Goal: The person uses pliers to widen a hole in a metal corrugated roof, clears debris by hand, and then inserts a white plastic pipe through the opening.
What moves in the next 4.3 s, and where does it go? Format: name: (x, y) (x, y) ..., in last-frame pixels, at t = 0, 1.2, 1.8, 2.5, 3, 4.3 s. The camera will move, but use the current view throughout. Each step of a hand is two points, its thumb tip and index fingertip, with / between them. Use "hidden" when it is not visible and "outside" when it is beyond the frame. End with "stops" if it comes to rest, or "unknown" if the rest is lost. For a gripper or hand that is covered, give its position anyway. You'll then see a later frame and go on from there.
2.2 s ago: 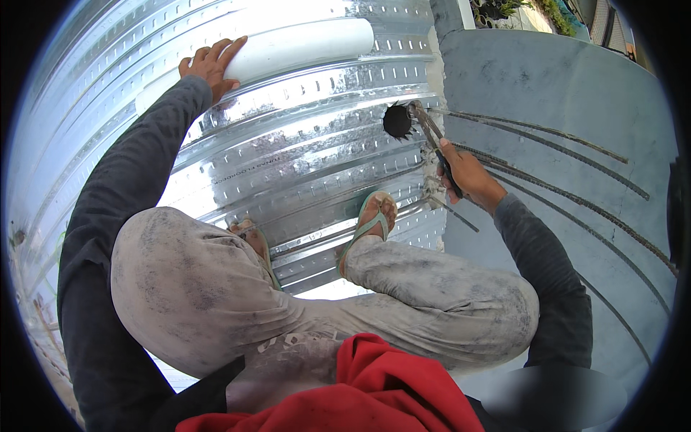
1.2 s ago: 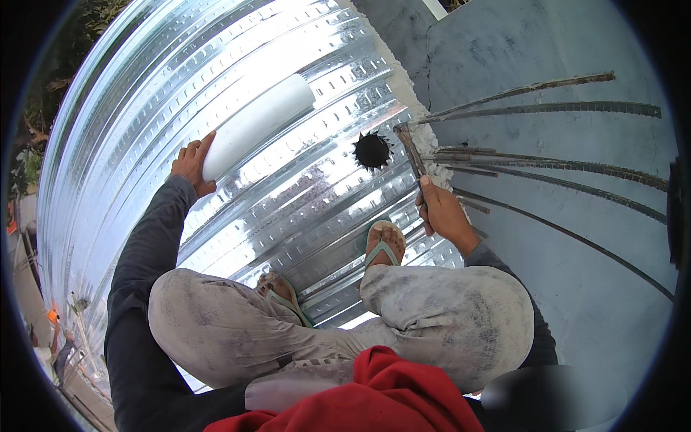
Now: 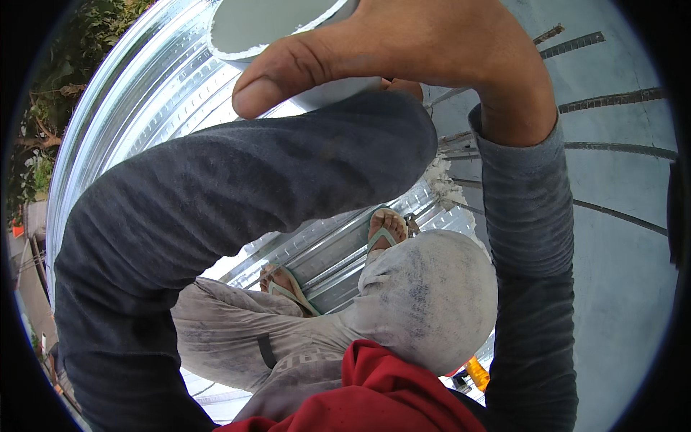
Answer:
clean white plastic pipe: (308, 59) (195, 62) (154, 125) (179, 125) (169, 105) (169, 105)
left hand: (373, 142)/(386, 122) (109, 124)/(143, 90) (90, 161)/(112, 150) (109, 320)/(122, 313) (112, 418)/(115, 403) (125, 408)/(123, 383)

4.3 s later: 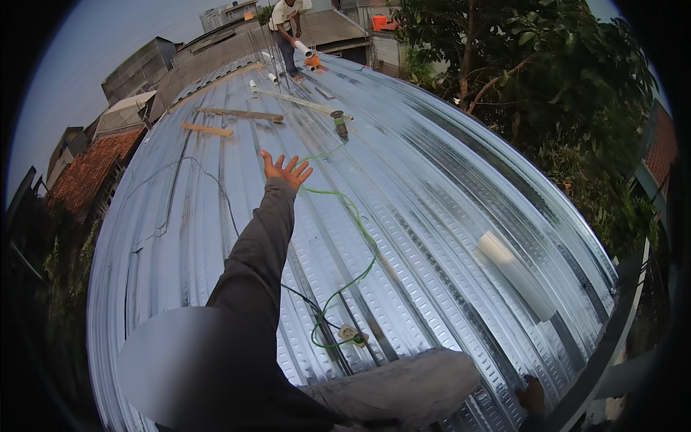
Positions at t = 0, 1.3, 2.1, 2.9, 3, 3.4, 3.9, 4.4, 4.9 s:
scuffed white plastic pipe with pen marks: (301, 48) (301, 48) (390, 211) hidden hidden outside outside outside outside
left hand: (261, 151)/(283, 158) (292, 208)/(301, 218) (401, 220)/(413, 204) unknown
right hand: (516, 392)/(528, 377) (493, 383)/(499, 370) outside unknown

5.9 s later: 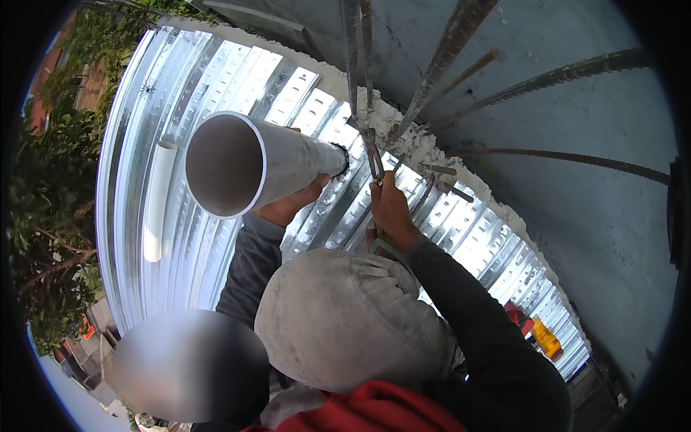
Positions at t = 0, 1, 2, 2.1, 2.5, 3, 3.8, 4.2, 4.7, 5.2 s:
scuffed white plastic pipe with pen marks: (275, 164) (283, 174) (327, 133) (317, 120) (320, 128) (296, 138) (273, 147) (282, 145) (308, 120) (315, 129)
metal pliers: (376, 164) (365, 166) (398, 178) (397, 197) (371, 180) (370, 200) (350, 193) (364, 200) (356, 197) (373, 204)
left hand: (326, 182)/(296, 138) (324, 185)/(292, 139) (348, 180)/(308, 120) (339, 176)/(294, 113) (337, 178)/(296, 121) (333, 177)/(295, 127) (323, 171)/(297, 138) (331, 175)/(305, 139) (325, 161)/(282, 106) (326, 170)/(292, 114)
right hand: (370, 189)/(380, 185) (375, 180)/(379, 175) (401, 193)/(409, 193) (391, 208)/(403, 209) (379, 196)/(389, 197) (364, 202)/(365, 219) (353, 191)/(351, 206) (363, 207)/(367, 217) (384, 198)/(390, 190) (396, 191)/(403, 184)

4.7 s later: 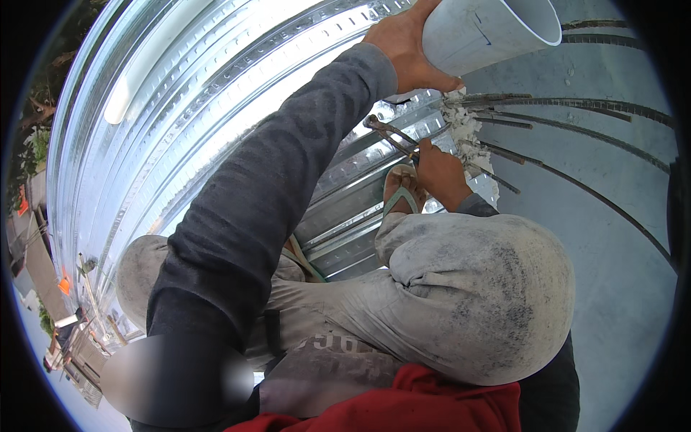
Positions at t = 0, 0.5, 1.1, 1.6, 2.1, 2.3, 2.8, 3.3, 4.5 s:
scuffed white plastic pipe with pen marks: (470, 38) (462, 49) (465, 38) (459, 37) (458, 44) (465, 47) (452, 39) (446, 62) (448, 83)
metal pliers: (395, 136) (411, 152) (401, 157) (405, 128) (372, 137) (372, 129) (365, 108) (557, 162) (374, 20)
left hand: (461, 81)/(444, 8) (447, 89)/(442, 21) (448, 88)/(448, 15) (441, 95)/(442, 19) (442, 99)/(448, 26) (446, 101)/(454, 28) (439, 95)/(437, 26) (455, 89)/(431, 27) (457, 109)/(450, 56)
right hand: (424, 151)/(432, 147) (442, 151)/(449, 149) (415, 179)/(428, 166) (406, 162)/(419, 148) (379, 151)/(398, 144) (365, 141)/(384, 141) (353, 120)/(363, 132) (516, 225)/(524, 201) (406, 29)/(402, 24)

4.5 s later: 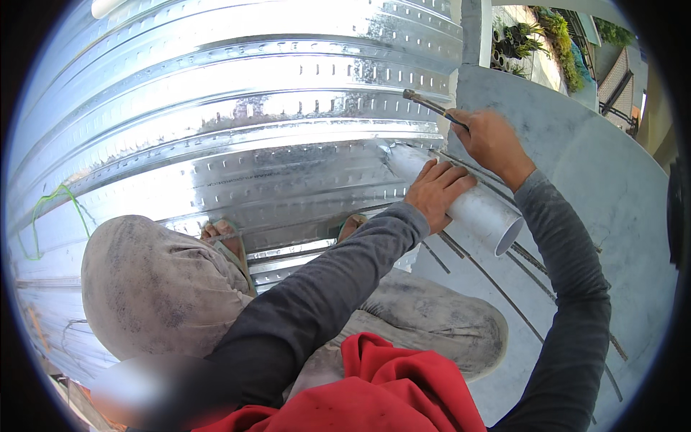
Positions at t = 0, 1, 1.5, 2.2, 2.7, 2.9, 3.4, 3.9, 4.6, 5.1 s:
scuffed white plastic pipe with pen marks: (456, 194) (448, 203) (503, 222) (385, 17) (398, 21) (396, 27) (397, 32) (399, 28) (409, 34) (409, 34)
metal pliers: (436, 108) (439, 150) (523, 83) (443, 161) (457, 163) (445, 174) (425, 138) (435, 136) (419, 170) (399, 189)
left hand: (448, 211)/(474, 183) (442, 214)/(462, 185) (491, 234)/(522, 188) (428, 62)/outside (439, 69)/outside (439, 69)/outside (449, 76)/outside (441, 67)/outside (443, 77)/outside (443, 79)/outside
right hand: (457, 139)/(453, 127) (460, 153)/(462, 146) (529, 115)/(526, 103) (448, 173)/(449, 174) (454, 180)/(453, 183) (449, 187)/(448, 184) (438, 169)/(436, 153) (445, 170)/(445, 146) (440, 187)/(427, 165) (434, 206)/(418, 187)

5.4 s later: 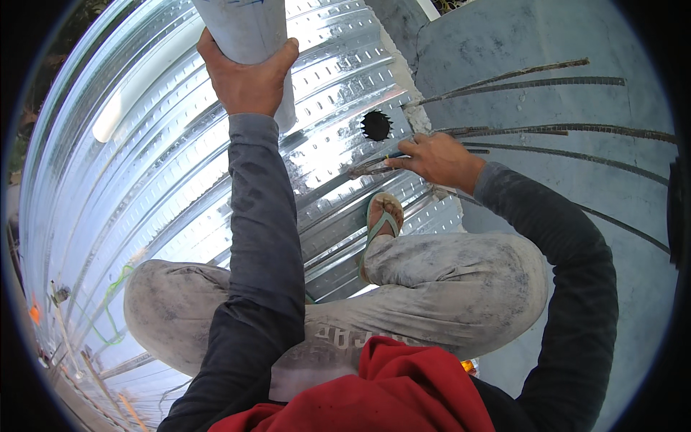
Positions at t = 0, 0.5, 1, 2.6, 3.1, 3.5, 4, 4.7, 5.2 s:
scuffed white plastic pipe with pen marks: (250, 43) (261, 31) (251, 16) (311, 8) (304, 2) outside outside (357, 74) outside
metal pliers: (380, 166) (401, 151) (408, 182) (398, 165) (400, 142) (413, 133) (425, 156) (412, 173) (411, 151)
left hand: (296, 46)/(218, 31) (304, 50)/(228, 25) (311, 32)/(228, 4) (342, 37)/outside (337, 31)/outside (395, 38)/outside (441, 73)/(421, 15) (380, 106)/(375, 39) outside
right hand: (418, 164)/(394, 156) (425, 156)/(418, 150) (439, 181)/(441, 179) (377, 180)/(387, 179) (400, 176)/(406, 169) (411, 164)/(417, 161) (413, 176)/(414, 182) (404, 189)/(403, 196) (412, 173)/(412, 179)

